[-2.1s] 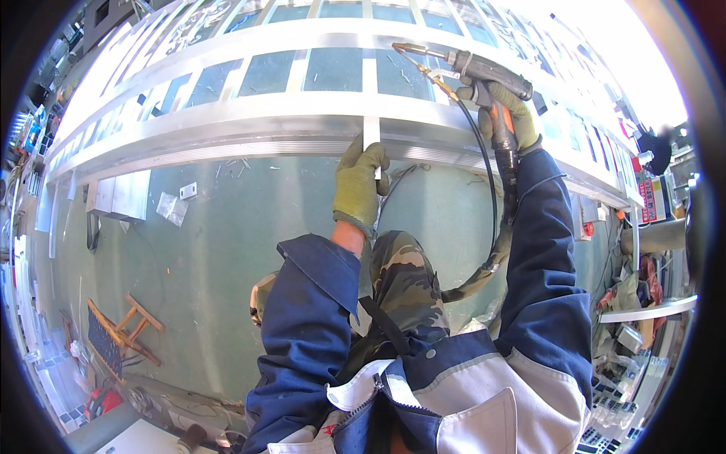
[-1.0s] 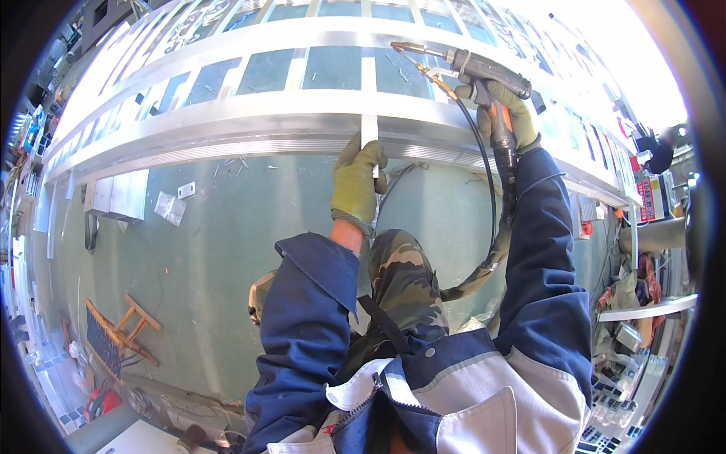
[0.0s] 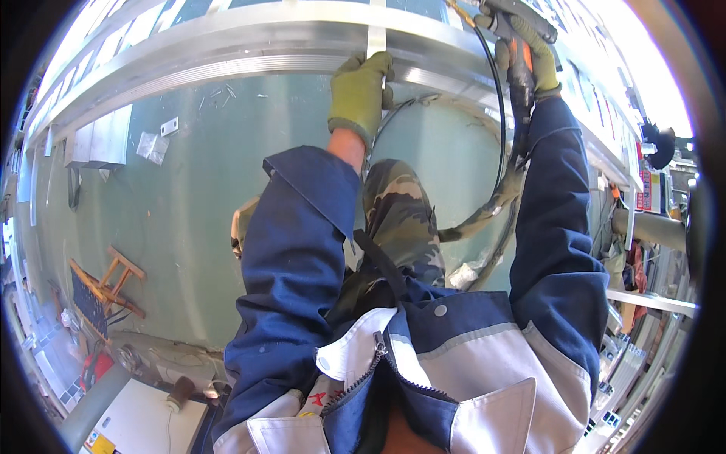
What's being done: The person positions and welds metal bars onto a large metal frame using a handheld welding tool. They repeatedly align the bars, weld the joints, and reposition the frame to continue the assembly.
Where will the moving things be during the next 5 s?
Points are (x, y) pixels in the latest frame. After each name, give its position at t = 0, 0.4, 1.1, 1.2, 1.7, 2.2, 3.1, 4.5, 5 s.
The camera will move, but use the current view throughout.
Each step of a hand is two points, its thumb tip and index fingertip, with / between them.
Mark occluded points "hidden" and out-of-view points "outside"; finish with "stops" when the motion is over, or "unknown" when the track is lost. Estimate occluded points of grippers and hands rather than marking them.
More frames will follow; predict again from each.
right hand: (514, 26)/(498, 28) (512, 15)/(486, 19) (516, 31)/(500, 19) stops

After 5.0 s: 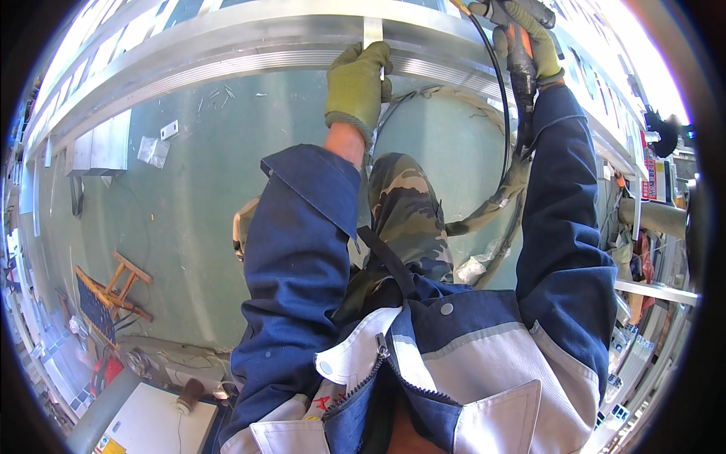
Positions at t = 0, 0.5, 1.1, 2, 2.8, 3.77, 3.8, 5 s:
handheld welding gun: (510, 12) (510, 12) (499, 3) (571, 74) (549, 89) (548, 69) (548, 69) (540, 12)
left hand: (383, 45)/(385, 49) (384, 45)/(386, 48) (382, 54)/(383, 65) (376, 51)/(378, 57) (379, 51)/(380, 56) (384, 43)/(387, 53) stops
right hand: (514, 15)/(501, 8) (517, 23)/(501, 6) (506, 17)/(497, 14) (574, 101)/(556, 84) (535, 120)/(530, 106) (553, 95)/(537, 77) (551, 94)/(535, 77) (547, 38)/(530, 25)

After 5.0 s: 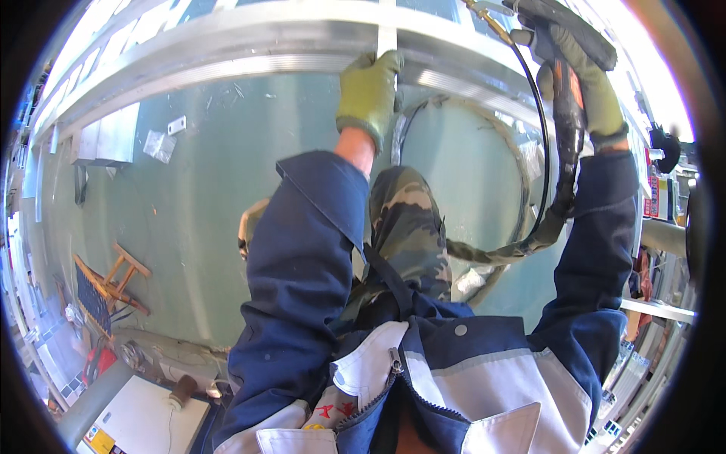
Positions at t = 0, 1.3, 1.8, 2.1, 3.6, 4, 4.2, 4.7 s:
handheld welding gun: (552, 28) outside outside outside hidden hidden hidden hidden
left hand: (397, 54)/(399, 61) (399, 66)/(399, 71) (396, 62)/(397, 69) (392, 61)/(396, 71) (392, 53)/(394, 72) (388, 65)/(399, 85) stops
right hand: (558, 55)/(541, 41) outside (506, 6)/(514, 2) (417, 60)/(412, 66) (384, 38)/(380, 47) (390, 41)/(378, 52) (388, 33)/(378, 43) (399, 36)/(381, 41)

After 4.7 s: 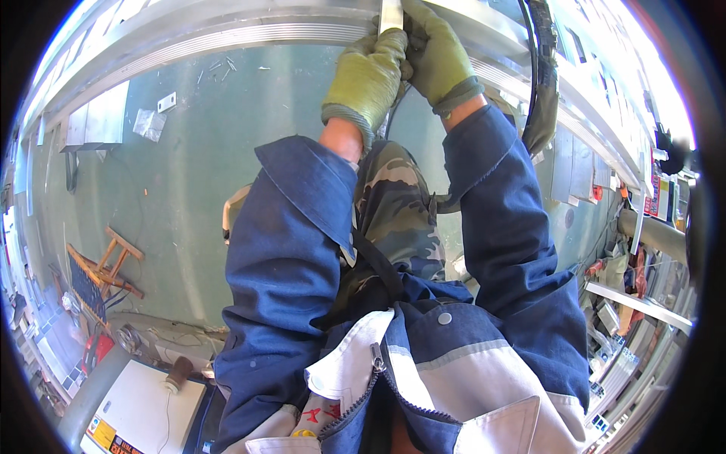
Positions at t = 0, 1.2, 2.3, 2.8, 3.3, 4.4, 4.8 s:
left hand: (401, 30)/(407, 52) (404, 23)/(400, 44) (405, 31)/(401, 51) (408, 32)/(399, 48) (410, 35)/(408, 54) (397, 40)/(405, 57) (392, 41)/(401, 54)
right hand: (412, 5)/(392, 10) (414, 9)/(376, 14) (410, 7)/(378, 14) (410, 7)/(375, 14) (416, 8)/(380, 14) (417, 23)/(378, 24) (402, 34)/(377, 27)

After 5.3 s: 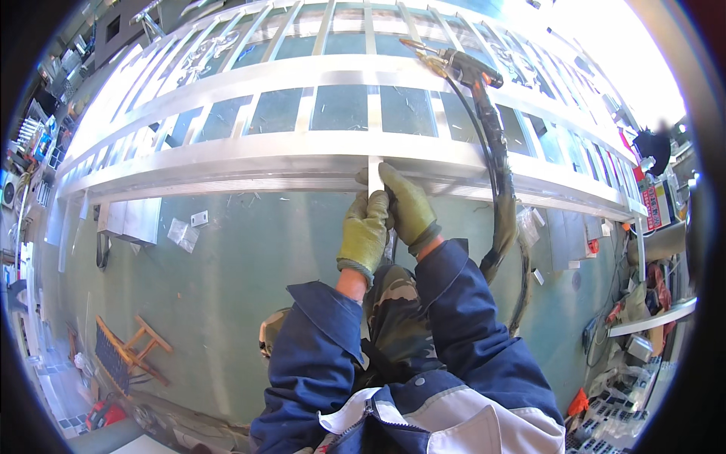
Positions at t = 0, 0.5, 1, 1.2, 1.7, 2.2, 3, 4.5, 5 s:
right hand: (386, 169)/(365, 178) (388, 168)/(365, 180) (387, 169)/(367, 178) (385, 168)/(365, 179) (391, 168)/(367, 176) (406, 180)/(383, 183) (387, 167)/(369, 177) (387, 166)/(369, 179) (423, 174)/(400, 180)

